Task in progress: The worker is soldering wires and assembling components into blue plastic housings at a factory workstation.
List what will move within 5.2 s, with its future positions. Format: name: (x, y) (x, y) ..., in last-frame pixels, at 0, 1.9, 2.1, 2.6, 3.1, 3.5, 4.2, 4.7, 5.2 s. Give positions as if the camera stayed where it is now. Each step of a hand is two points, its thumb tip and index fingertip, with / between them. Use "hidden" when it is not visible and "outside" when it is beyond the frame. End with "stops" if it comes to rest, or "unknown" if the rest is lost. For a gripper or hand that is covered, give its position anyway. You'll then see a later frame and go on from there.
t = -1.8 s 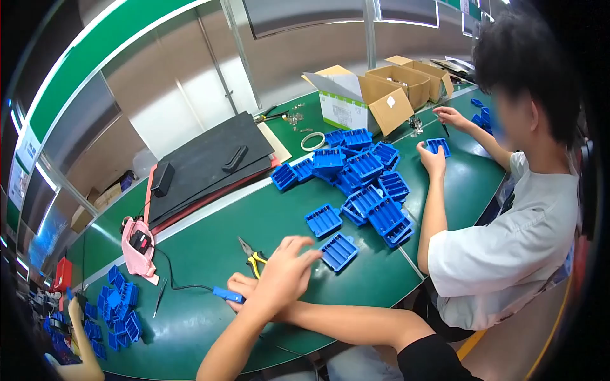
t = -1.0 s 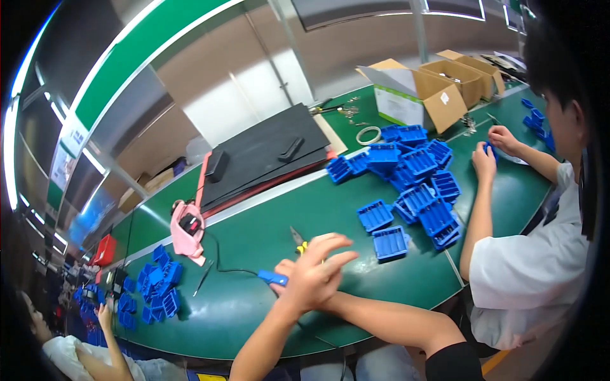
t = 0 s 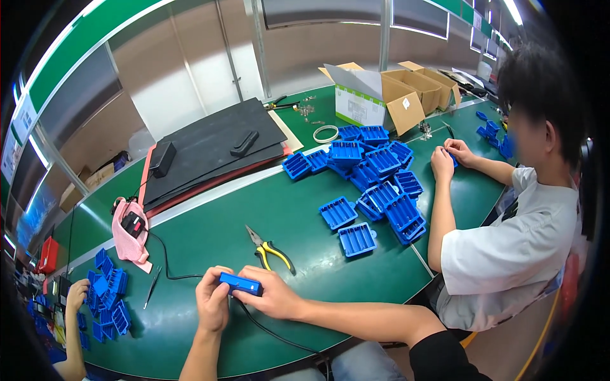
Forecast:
blue plastic battery housing: (241, 284) (247, 291) (247, 293) (246, 299) (248, 288) (246, 290) (247, 301) (253, 271) (236, 278)
left hand: (227, 285)/(228, 276) (233, 292)/(235, 282) (233, 295)/(238, 286) (232, 300)/(238, 290) (246, 294)/(238, 272) (246, 296)/(238, 278) (248, 307)/(239, 290) (255, 291)/(243, 266) (235, 286)/(226, 271)
right hand: (237, 294)/(243, 288) (242, 300)/(244, 290) (245, 301)/(248, 291) (246, 305)/(253, 294) (246, 297)/(252, 287) (246, 300)/(250, 289) (246, 310)/(256, 298) (247, 276)/(257, 274) (253, 279)/(240, 253)

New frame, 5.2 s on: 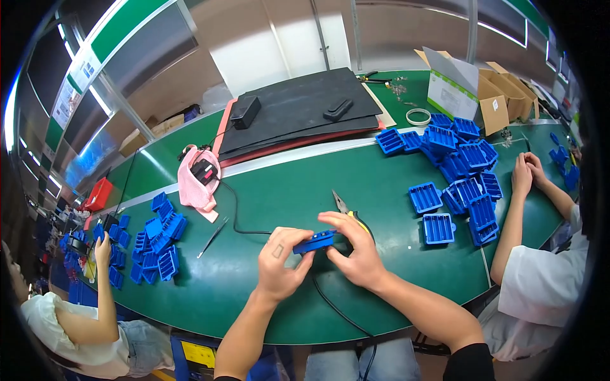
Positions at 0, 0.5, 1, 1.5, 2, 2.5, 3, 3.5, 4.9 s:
blue plastic battery housing: (315, 243) (325, 243) (329, 243) (322, 250) (324, 255) (324, 261) (327, 249) (335, 244) (319, 239)
left hand: (312, 251)/(310, 234) (314, 253)/(313, 235) (314, 252)/(312, 236) (307, 250)/(307, 239) (307, 251)/(306, 246) (308, 258)/(302, 257) (308, 246)/(313, 241) (313, 246)/(315, 237) (322, 249)/(315, 230)
right hand: (331, 247)/(326, 218) (324, 252)/(324, 236) (323, 247)/(325, 234) (317, 250)/(316, 238) (319, 251)/(314, 242) (317, 258)/(313, 249) (324, 247)/(323, 238) (327, 248)/(330, 235) (327, 238)/(325, 215)

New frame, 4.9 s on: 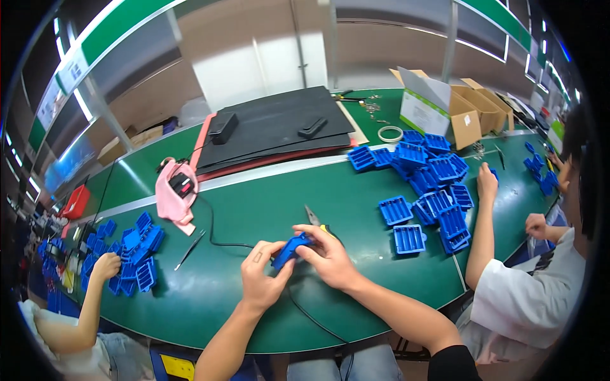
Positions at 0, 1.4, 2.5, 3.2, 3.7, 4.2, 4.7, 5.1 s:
blue plastic battery housing: (291, 251) (287, 267) (288, 262) (242, 235) (233, 237) (258, 251) (259, 257) (258, 258)
yellow and black needle-nose pliers: (317, 224) (317, 224) (317, 224) (319, 231) (316, 237) (290, 256) (293, 253) (295, 253)
left hand: (293, 261)/(286, 243) (296, 270)/(297, 246) (294, 269)/(288, 246) (248, 238)/(240, 233) (242, 238)/(231, 225) (262, 255)/(258, 232) (256, 250)/(258, 236) (257, 246)/(258, 238)
right hand: (298, 250)/(295, 228) (298, 265)/(290, 248) (300, 257)/(294, 252) (317, 261)/(332, 243) (315, 252)/(325, 242) (295, 276)/(309, 261) (297, 271)/(310, 259) (297, 270)/(311, 258)

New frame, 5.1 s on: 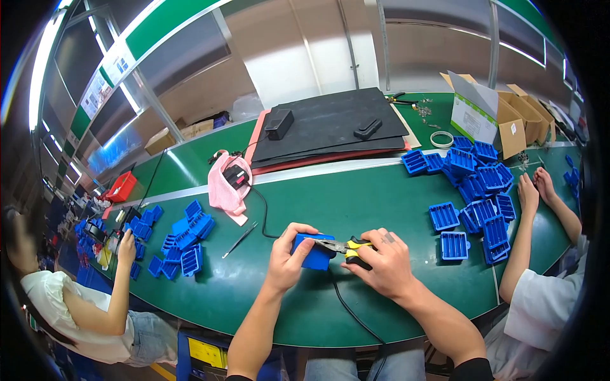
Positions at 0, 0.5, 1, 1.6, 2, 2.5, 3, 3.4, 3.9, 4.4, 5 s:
blue plastic battery housing: (313, 251) (310, 254) (309, 255) (309, 243) (343, 256) (348, 255) (345, 261) (354, 253) (352, 254) (348, 256) (340, 261)
yellow and black needle-nose pliers: (349, 250) (348, 251) (348, 254) (369, 231) (374, 235) stops
left hand: (313, 240)/(314, 232) (312, 241)/(313, 238) (313, 242)/(312, 240) (313, 239)/(305, 225) (338, 261)/(336, 244) (331, 250)/(335, 247) (327, 258)/(330, 254) (332, 250)/(333, 239) (330, 252)/(338, 242) (332, 255)/(338, 247) (324, 261)/(332, 253)
right hand: (348, 266)/(363, 256) (347, 269)/(363, 258) (345, 273)/(356, 260) (368, 244)/(379, 239) (337, 274)/(346, 247) (334, 270)/(346, 253) (331, 276)/(340, 258) (339, 269)/(345, 247) (339, 268)/(345, 246) (340, 271)/(347, 253) (339, 275)/(340, 259)

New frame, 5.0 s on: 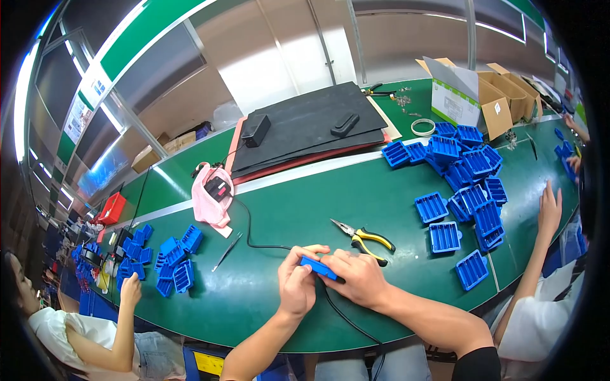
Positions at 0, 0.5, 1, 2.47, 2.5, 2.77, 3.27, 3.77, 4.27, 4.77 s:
blue plastic battery housing: (319, 269) (329, 264) (331, 261) (190, 238) (188, 235) (186, 225) stops
yellow and black needle-nose pliers: (357, 235) (357, 235) (357, 235) (353, 236) (354, 235) (347, 230) (336, 234) (336, 236) (337, 237) (334, 247)
blue plastic battery housing: (472, 271) (472, 271) (472, 271) (472, 271) (472, 271) (472, 271) (475, 269) (394, 222) (285, 229) (286, 229)
left hand: (309, 268)/(316, 259) (316, 262)/(317, 236) (337, 272)/(327, 239) (203, 250)/(202, 240) (200, 249)/(199, 239) (203, 236)/(196, 226) (464, 289)/(462, 262) (397, 250)/(374, 191) (287, 230)/(277, 206) (291, 234)/(278, 208)
right hand: (326, 279)/(325, 263) (326, 274)/(330, 258) (329, 273)/(331, 253) (358, 257)/(366, 244) (356, 256)/(364, 246) (347, 249)/(351, 238) (342, 246)/(347, 241) (348, 246)/(346, 239) (334, 250)/(332, 253) (333, 263)/(329, 265)

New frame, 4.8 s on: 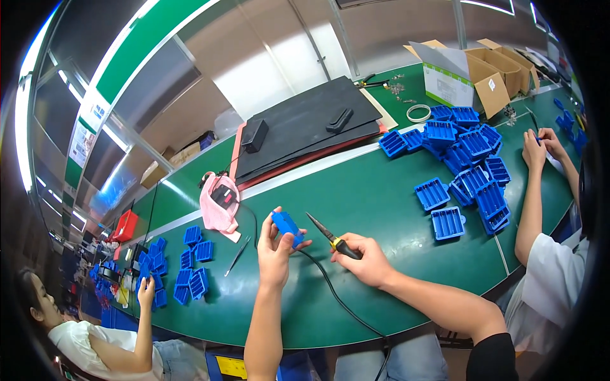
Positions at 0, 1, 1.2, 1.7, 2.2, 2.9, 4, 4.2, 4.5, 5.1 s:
yellow and black needle-nose pliers: (336, 242) (341, 233) (340, 235) (340, 235) (343, 231) (343, 233) (345, 228) (343, 230) (343, 233) (343, 235)
blue plastic battery housing: (288, 229) (295, 237) (293, 237) (286, 237) (285, 236) (286, 237) (289, 235) (292, 236) (295, 238) (296, 240)
left hand: (293, 233)/(281, 209) (297, 237)/(290, 223) (294, 234)/(289, 222) (285, 231)/(282, 221) (283, 230)/(280, 221) (287, 231)/(282, 222) (290, 230)/(283, 223) (295, 232)/(287, 223) (299, 233)/(292, 224) (302, 232)/(294, 227)
right hand: (338, 258)/(334, 260) (351, 250)/(350, 239) (349, 252)/(351, 242) (351, 252)/(351, 240) (353, 250)/(354, 239) (354, 252)/(353, 239) (357, 246)/(358, 235) (355, 249)/(355, 236) (355, 250)/(355, 238) (355, 252)/(358, 243)

